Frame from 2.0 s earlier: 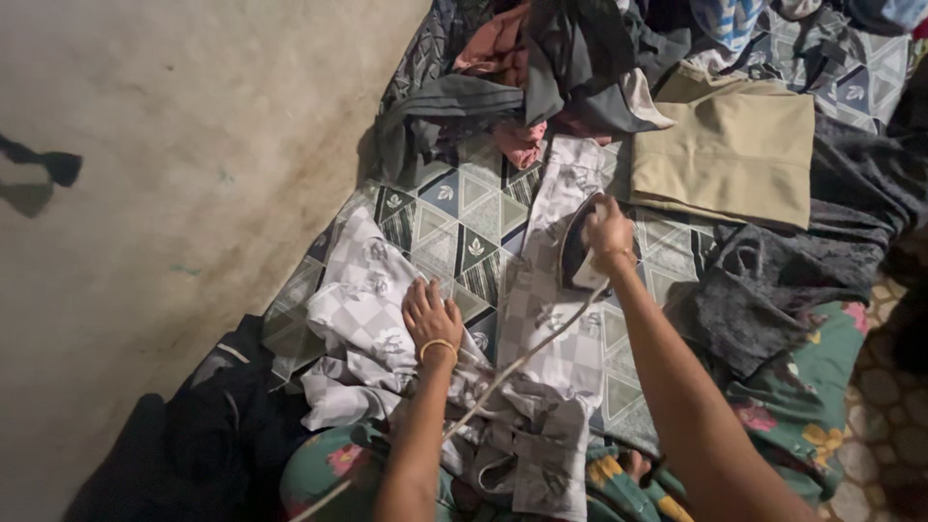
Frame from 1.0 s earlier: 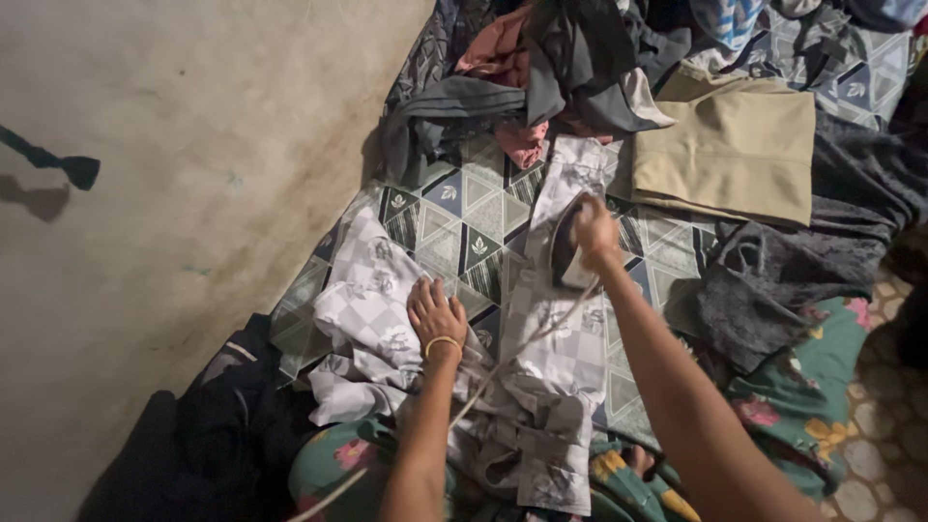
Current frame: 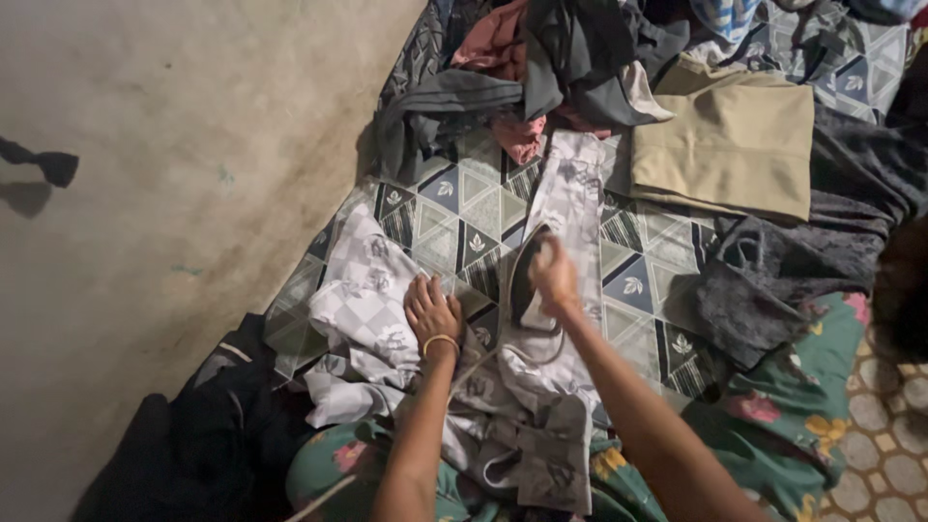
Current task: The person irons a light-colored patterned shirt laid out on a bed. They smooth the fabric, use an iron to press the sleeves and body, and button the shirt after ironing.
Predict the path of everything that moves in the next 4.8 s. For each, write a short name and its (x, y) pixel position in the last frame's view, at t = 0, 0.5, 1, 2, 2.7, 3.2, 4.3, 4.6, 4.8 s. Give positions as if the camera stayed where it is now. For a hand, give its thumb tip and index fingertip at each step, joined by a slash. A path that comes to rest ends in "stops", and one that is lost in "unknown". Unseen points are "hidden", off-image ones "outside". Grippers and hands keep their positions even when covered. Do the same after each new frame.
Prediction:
black and white electric iron: (534, 278) (528, 240) (532, 317) (575, 333) (578, 301) (574, 299) (399, 256) stops
left hand: (451, 297)/(432, 277) (451, 299)/(432, 278) (451, 297)/(433, 278) (450, 295)/(431, 276) (447, 292)/(434, 274) (550, 309)/(538, 301) (431, 281)/(404, 277) (588, 377)/(574, 361) (555, 368)/(539, 354)
right hand: (536, 259)/(540, 240) (536, 215)/(539, 198) (535, 295)/(538, 275) (580, 312)/(582, 292) (579, 276)/(584, 258) (548, 313)/(579, 268) (604, 360)/(609, 336) (592, 342)/(597, 335) (600, 342)/(609, 335)

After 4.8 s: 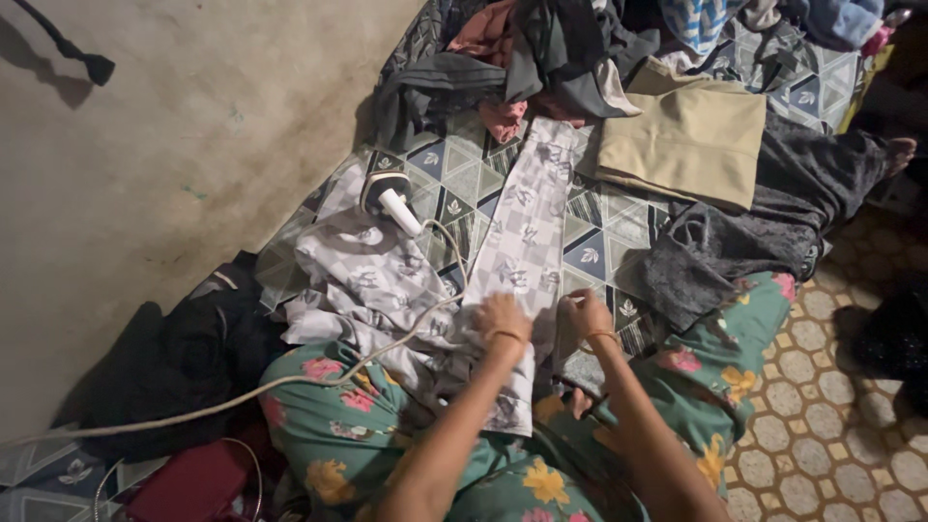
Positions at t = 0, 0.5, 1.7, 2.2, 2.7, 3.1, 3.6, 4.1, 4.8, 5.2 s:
black and white electric iron: (390, 203) (390, 203) (390, 203) (390, 203) (390, 203) (390, 203) (389, 185) (537, 230) (546, 219) (538, 223)
light checkered patterned shirt: (450, 319) (450, 311) (470, 318) (467, 316) (447, 307) (444, 305) (456, 320) stops
left hand: (521, 314)/(508, 304) (505, 312)/(479, 290) (559, 368)/(558, 346) (550, 323)/(535, 292) (514, 292)/(488, 284) (504, 293)/(485, 268) (534, 337)/(530, 319) (532, 341)/(532, 342) (457, 238)/(440, 213) (453, 238)/(436, 211)
right hand: (564, 299)/(572, 295) (523, 189)/(533, 181) (599, 130)/(578, 139) (537, 231)/(556, 210) (540, 296)/(541, 281) (497, 243)/(502, 230) (398, 199)/(411, 194) (542, 180)/(565, 176) (552, 201)/(563, 179) (543, 205)/(552, 183)

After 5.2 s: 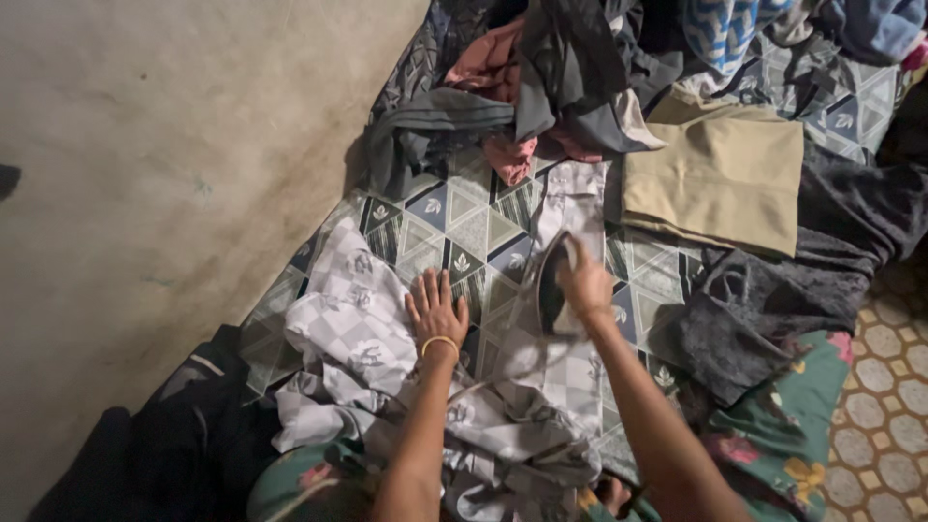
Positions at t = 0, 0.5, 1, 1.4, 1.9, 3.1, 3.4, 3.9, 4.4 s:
black and white electric iron: (558, 286) (551, 253) (546, 342) (550, 254) (566, 347) (630, 383) (688, 415) (680, 396) (608, 311)
left hand: (462, 299)/(442, 270) (461, 300)/(442, 271) (461, 298)/(443, 270) (461, 299)/(443, 271) (463, 299)/(445, 271) (525, 373)/(517, 340) (497, 388)/(491, 374) (547, 385)/(546, 377) (515, 361)/(515, 353)
right hand: (563, 261)/(572, 235) (557, 235)/(565, 211) (546, 324)/(552, 293) (552, 229)/(564, 205) (570, 331)/(579, 303) (636, 344)/(652, 313) (688, 372)/(703, 338) (670, 354)/(681, 318) (594, 276)/(602, 245)

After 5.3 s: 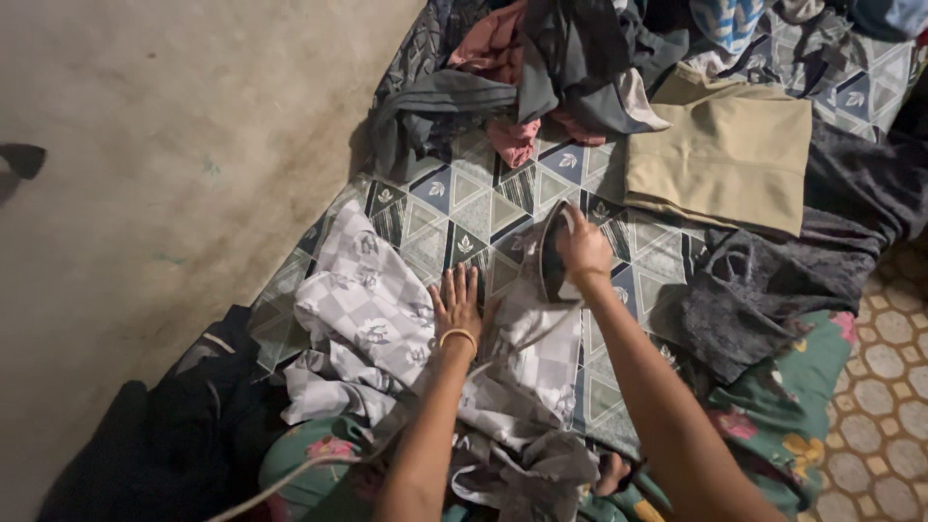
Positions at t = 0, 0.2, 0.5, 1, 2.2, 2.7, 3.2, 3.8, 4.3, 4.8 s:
black and white electric iron: (560, 252) (562, 262) (567, 251) (576, 251) (562, 276) (561, 265) (567, 271) (551, 337) (348, 242) (214, 318)
left hand: (497, 300)/(471, 267) (497, 299)/(470, 267) (498, 299)/(472, 265) (498, 298)/(473, 263) (497, 299)/(472, 265) (498, 301)/(473, 268) (496, 300)/(471, 267) (532, 309)/(523, 308) (395, 279)/(376, 274) (262, 314)/(231, 313)
right hand: (566, 227)/(569, 205) (568, 242)/(574, 216) (575, 226)/(578, 202) (581, 222)/(585, 200) (562, 254)/(566, 229) (564, 244)/(569, 222) (577, 243)/(582, 220) (542, 322)/(563, 287) (495, 354)/(520, 301) (549, 413)/(563, 385)

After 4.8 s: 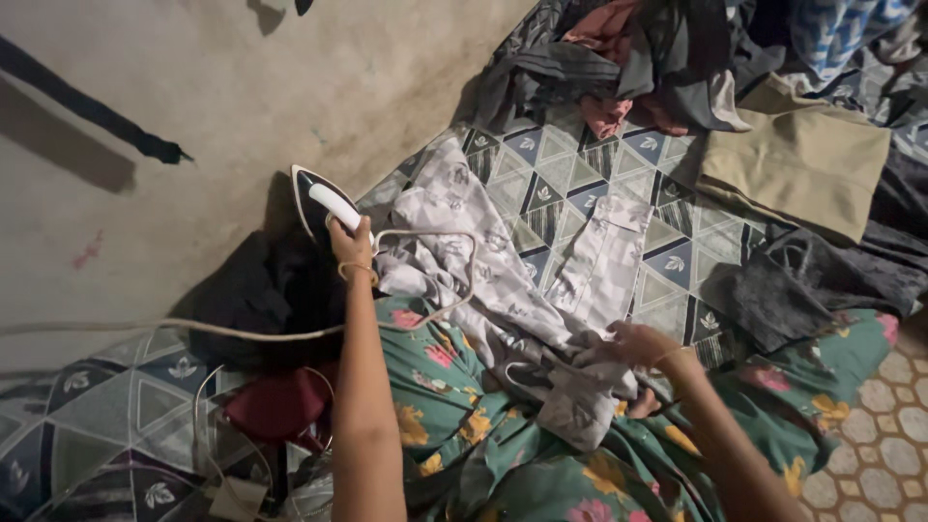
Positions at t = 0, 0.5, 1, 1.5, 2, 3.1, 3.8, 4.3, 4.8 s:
light checkered patterned shirt: (529, 304) (533, 309) (530, 305) (696, 284) (551, 172) (566, 172) (588, 176) (586, 177) (606, 328)
left hand: (366, 215)/(341, 209) (413, 220)/(396, 205) (497, 268)/(502, 258) (640, 276)/(631, 257) (462, 185)/(440, 169) (509, 215)/(517, 202) (497, 208)/(513, 197) (499, 231)/(503, 220) (538, 419)/(547, 388)
right hand: (597, 350)/(611, 335) (594, 365)/(613, 342) (587, 356)/(595, 351) (907, 178)/(925, 181) (640, 144)/(660, 99) (568, 290)/(564, 283) (618, 282)/(633, 249) (644, 245)/(639, 217) (709, 402)/(698, 366)

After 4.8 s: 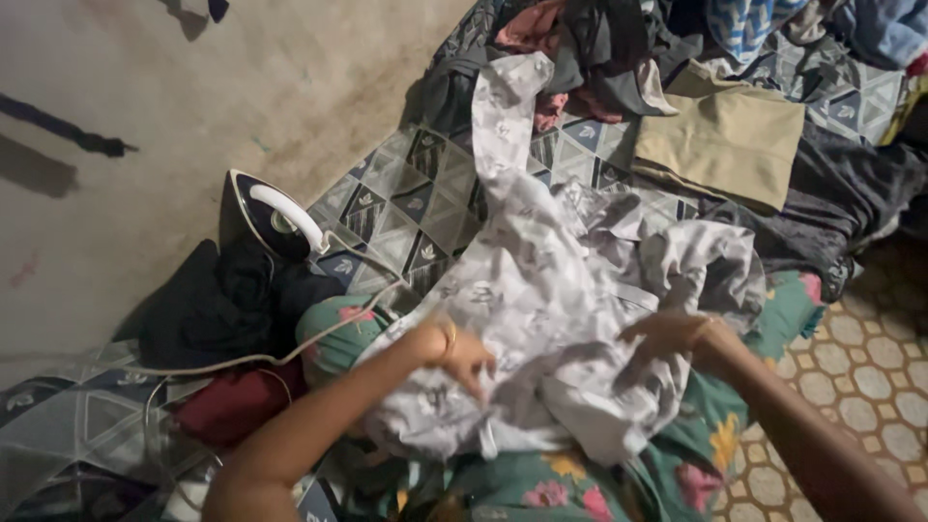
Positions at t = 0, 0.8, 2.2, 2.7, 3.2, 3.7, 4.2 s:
light checkered patterned shirt: (544, 312) (555, 308) (543, 322) (542, 326) (531, 306) (540, 273) (534, 287)
left hand: (478, 404)/(491, 374) (492, 213)/(489, 200) (451, 206)/(444, 188) (454, 206)/(453, 196) (418, 171)/(412, 170) (508, 277)/(515, 265) (507, 300)/(514, 296)
right hand: (638, 372)/(630, 340) (629, 216)/(655, 214) (641, 218)/(639, 214) (659, 211)/(670, 211) (635, 178)/(640, 174) (633, 181)/(637, 173) (632, 196)/(626, 185)

